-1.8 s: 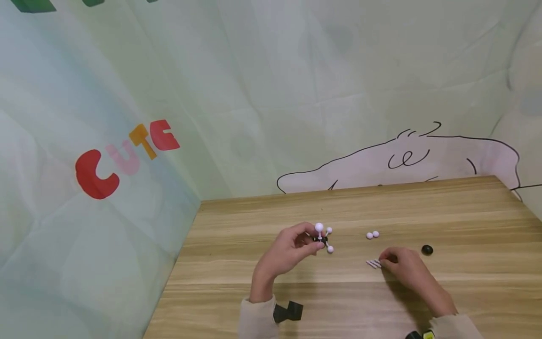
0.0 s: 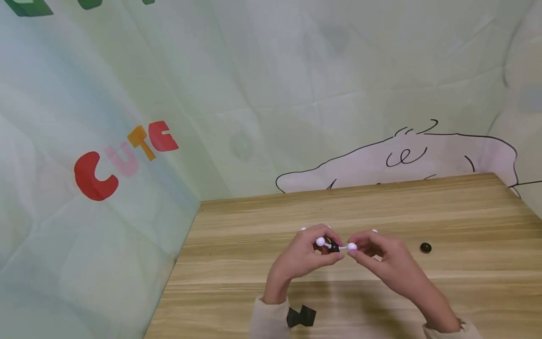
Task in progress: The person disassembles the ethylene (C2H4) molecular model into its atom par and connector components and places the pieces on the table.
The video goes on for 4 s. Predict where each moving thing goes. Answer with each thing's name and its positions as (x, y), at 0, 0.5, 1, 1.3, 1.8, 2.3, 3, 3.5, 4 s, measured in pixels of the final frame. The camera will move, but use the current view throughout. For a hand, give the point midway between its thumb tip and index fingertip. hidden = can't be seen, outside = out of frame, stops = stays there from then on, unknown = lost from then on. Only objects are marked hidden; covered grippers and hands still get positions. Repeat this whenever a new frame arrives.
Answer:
black atom ball: (334, 248) (312, 241) (312, 236) (321, 240) (323, 243) (323, 242) (329, 246) (329, 247) (314, 236)
white atom ball: (351, 247) (368, 246) (391, 232) (383, 230) (379, 230) stops
white atom ball: (320, 242) (303, 236) (298, 234) (310, 239) (313, 240) (313, 239) (321, 240) (321, 236) (305, 225)
short white connector stick: (343, 248) (323, 242) (321, 234) (330, 239) (332, 241) (333, 241) (336, 246) (338, 250) (346, 246)
short white connector stick: (327, 245) (309, 239) (306, 236) (316, 240) (318, 242) (318, 243) (325, 244) (325, 243) (310, 232)
left hand: (330, 250) (312, 244) (305, 236) (312, 240) (314, 244) (315, 243) (321, 245) (321, 248) (304, 237)
right hand: (338, 246) (354, 244) (377, 232) (369, 230) (367, 231) (367, 228) (328, 245) (330, 251) (343, 247)

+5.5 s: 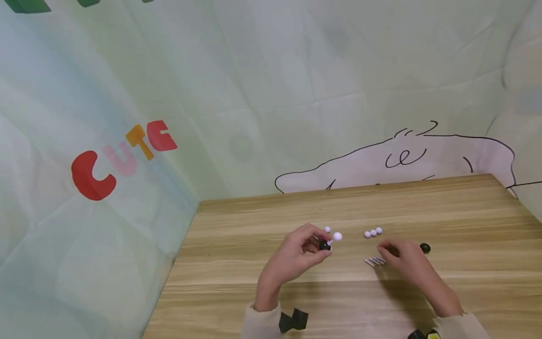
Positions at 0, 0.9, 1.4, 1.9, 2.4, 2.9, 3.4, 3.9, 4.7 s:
black atom ball: (324, 246) (333, 259) (329, 259) (297, 255) (306, 254) (311, 255) (315, 253) (323, 254) (317, 258)
white atom ball: (337, 236) (350, 253) (345, 252) (384, 219) (386, 228) stops
short white connector stick: (330, 242) (342, 257) (337, 258) (306, 253) (316, 252) (321, 254) (326, 253) (332, 254) (342, 255)
left hand: (320, 245) (330, 261) (324, 262) (295, 257) (302, 255) (307, 256) (311, 254) (318, 254) (308, 256)
right hand: (364, 247) (337, 251) (333, 251) (367, 220) (373, 227) (371, 227) (365, 223) (326, 253) (341, 252)

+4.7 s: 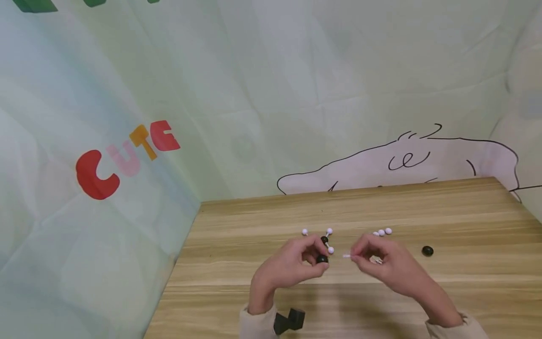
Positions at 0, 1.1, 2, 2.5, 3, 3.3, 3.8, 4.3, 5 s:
black atom ball: (322, 260) (330, 258) (388, 244) (406, 244) (414, 246) (418, 247) (418, 247) (421, 247) (423, 251)
short white connector stick: (347, 256) (388, 262) stops
left hand: (313, 258) (325, 258) (375, 242) (393, 242) (402, 246) (404, 245) (404, 245) (404, 247) (406, 249)
right hand: (346, 254) (376, 257) (429, 253) (439, 253) (439, 252) (439, 253) (436, 253) (436, 255) (434, 257)

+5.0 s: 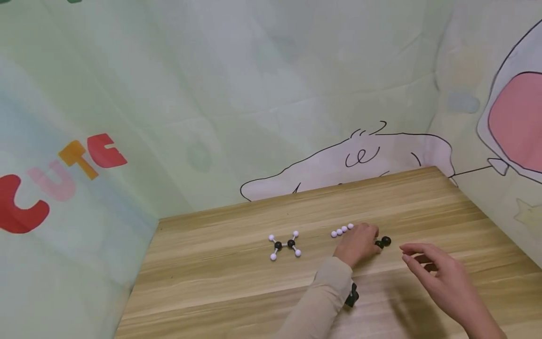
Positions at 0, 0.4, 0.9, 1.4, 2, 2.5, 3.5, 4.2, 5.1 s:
black and white molecule model: (285, 245) (285, 245) (285, 245) (285, 245) (287, 246) (288, 246) (309, 261) (296, 257) (283, 253)
white atom ball: (298, 252) (298, 252) (298, 252) (298, 252) (297, 253) (305, 244) (332, 252) (338, 255) (354, 223)
white atom ball: (296, 234) (296, 234) (296, 234) (296, 234) (296, 233) (300, 233) (310, 233) (301, 227) (284, 227)
short white connector stick: (295, 249) (295, 249) (295, 249) (295, 249) (294, 249) (299, 242) (325, 251) (312, 248) (299, 242)
left hand: (367, 243) (367, 245) (366, 245) (346, 229) (284, 245) (289, 240) (315, 252) (296, 248) (285, 243)

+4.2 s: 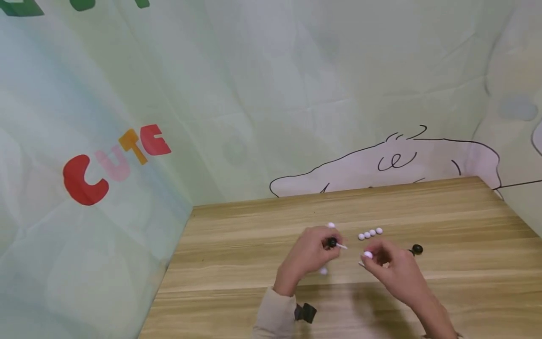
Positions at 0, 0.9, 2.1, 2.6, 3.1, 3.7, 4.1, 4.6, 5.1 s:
black and white molecule model: (327, 250) (315, 247) (325, 248) (326, 251) (321, 244) (314, 239) (318, 245) (324, 258) (324, 261)
white atom ball: (368, 255) (384, 227) hidden (384, 228) stops
white atom ball: (330, 225) (313, 224) (321, 224) (325, 227) (318, 222) (319, 220) (328, 226) (344, 247) (345, 253)
short white connector stick: (341, 246) (328, 239) (339, 240) (339, 245) (344, 246) (362, 263) (362, 264) hidden hidden
short white connector stick: hidden hidden hidden hidden hidden hidden (323, 230) (337, 247) (337, 253)
left hand: (324, 245) (314, 239) (322, 239) (326, 244) (314, 236) (308, 228) (310, 235) (323, 248) (327, 255)
right hand: (355, 252) (374, 227) (334, 234) (329, 245) (338, 247) (351, 270) (350, 269) (331, 245) (331, 253)

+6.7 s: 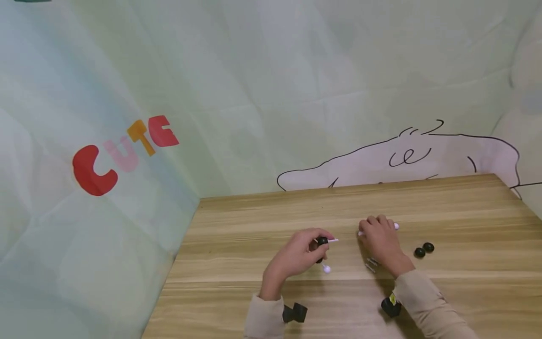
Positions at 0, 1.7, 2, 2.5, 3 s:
black and white molecule model: (320, 251) (323, 249) (293, 234) (313, 242) (330, 257)
short white connector stick: (334, 240) (347, 253) (370, 256) (371, 260) hidden
left hand: (321, 242) (316, 240) (292, 225) (310, 232) (325, 254)
right hand: (348, 233) (341, 254) (358, 260) (358, 270) (333, 245)

